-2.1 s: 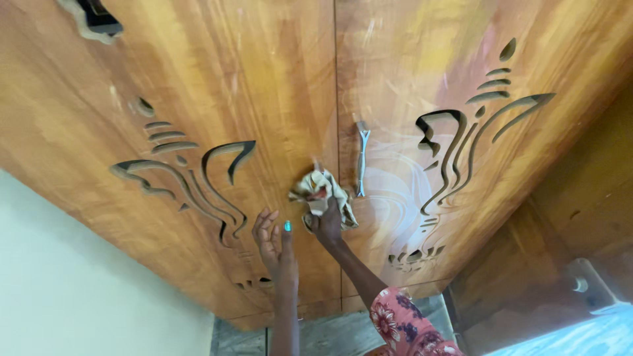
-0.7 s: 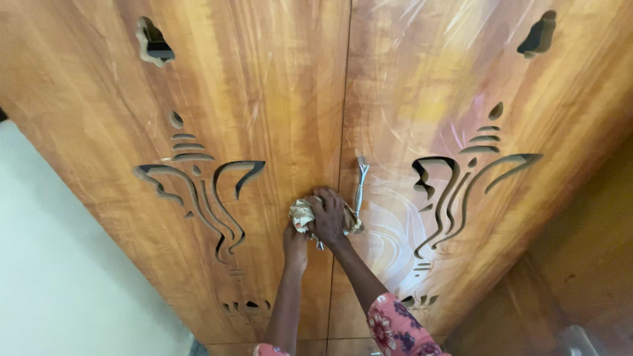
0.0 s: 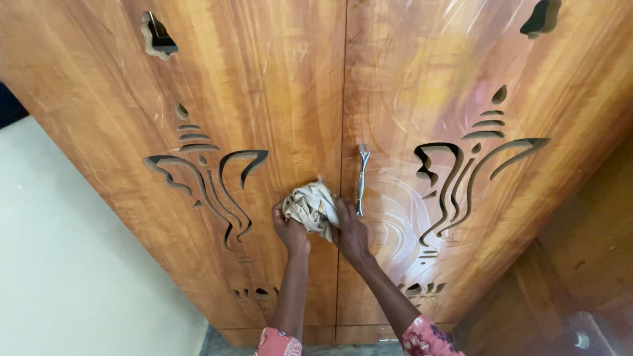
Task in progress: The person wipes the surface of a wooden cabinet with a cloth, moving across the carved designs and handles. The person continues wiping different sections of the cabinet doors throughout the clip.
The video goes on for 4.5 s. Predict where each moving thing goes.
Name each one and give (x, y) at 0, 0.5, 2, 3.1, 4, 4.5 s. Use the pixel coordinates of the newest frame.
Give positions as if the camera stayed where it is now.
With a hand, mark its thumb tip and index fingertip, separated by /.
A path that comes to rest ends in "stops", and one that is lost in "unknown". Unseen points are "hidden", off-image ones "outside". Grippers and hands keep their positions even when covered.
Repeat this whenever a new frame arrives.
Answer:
beige patterned cleaning cloth: (312, 208) (304, 187) (326, 197) (305, 206) (319, 184) (347, 141)
left hand: (297, 204)/(292, 200) (301, 204)/(307, 181) (335, 231)/(300, 197) (321, 236)/(313, 219) (320, 197)/(304, 177) (349, 163)/(347, 142)
right hand: (330, 222)/(337, 197) (309, 200)/(308, 186) (333, 209)/(329, 195) (307, 223)/(301, 216) (331, 198)/(341, 183) (334, 165)/(339, 145)

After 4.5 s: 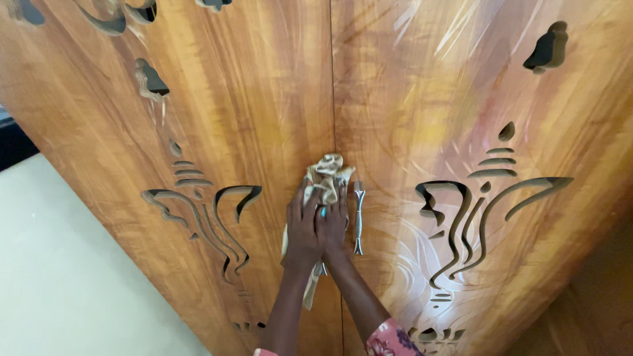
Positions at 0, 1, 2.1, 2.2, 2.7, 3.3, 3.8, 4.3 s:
beige patterned cleaning cloth: (325, 185) (332, 225) (301, 214) (290, 201) (298, 243) (291, 217) (289, 240) (311, 230)
left hand: (321, 211)/(319, 188) (323, 233)/(315, 222) (277, 223)/(279, 213) (271, 219)/(272, 207) (295, 257)/(295, 245) (286, 243)/(286, 231) (291, 254)/(293, 242) (294, 257)/(290, 239)
right hand: (317, 208)/(322, 188) (317, 247)/(327, 230) (291, 229)/(302, 217) (282, 223)/(293, 211) (286, 260)/(297, 245) (259, 224)/(280, 216) (283, 254)/(289, 241) (303, 233)/(316, 227)

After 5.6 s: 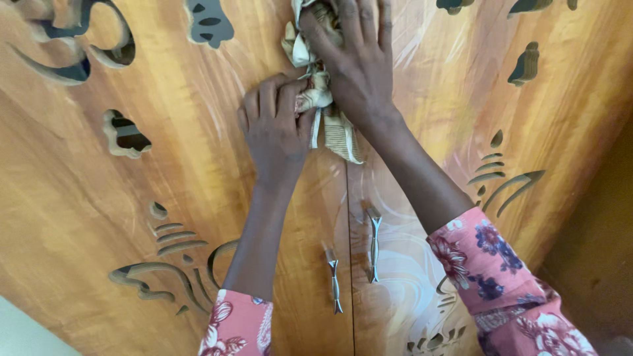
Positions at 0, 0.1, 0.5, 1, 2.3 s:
beige patterned cleaning cloth: (318, 69) (323, 65) (334, 221) (321, 64) (398, 103)
left hand: (313, 115)/(304, 93) (319, 134)/(310, 115) (325, 263)/(319, 253) (359, 142)/(359, 110) (370, 144)/(364, 108)
right hand: (325, 60)/(310, 32) (327, 81)/(311, 57) (324, 258)/(335, 237) (324, 103)/(318, 63) (370, 147)/(377, 103)

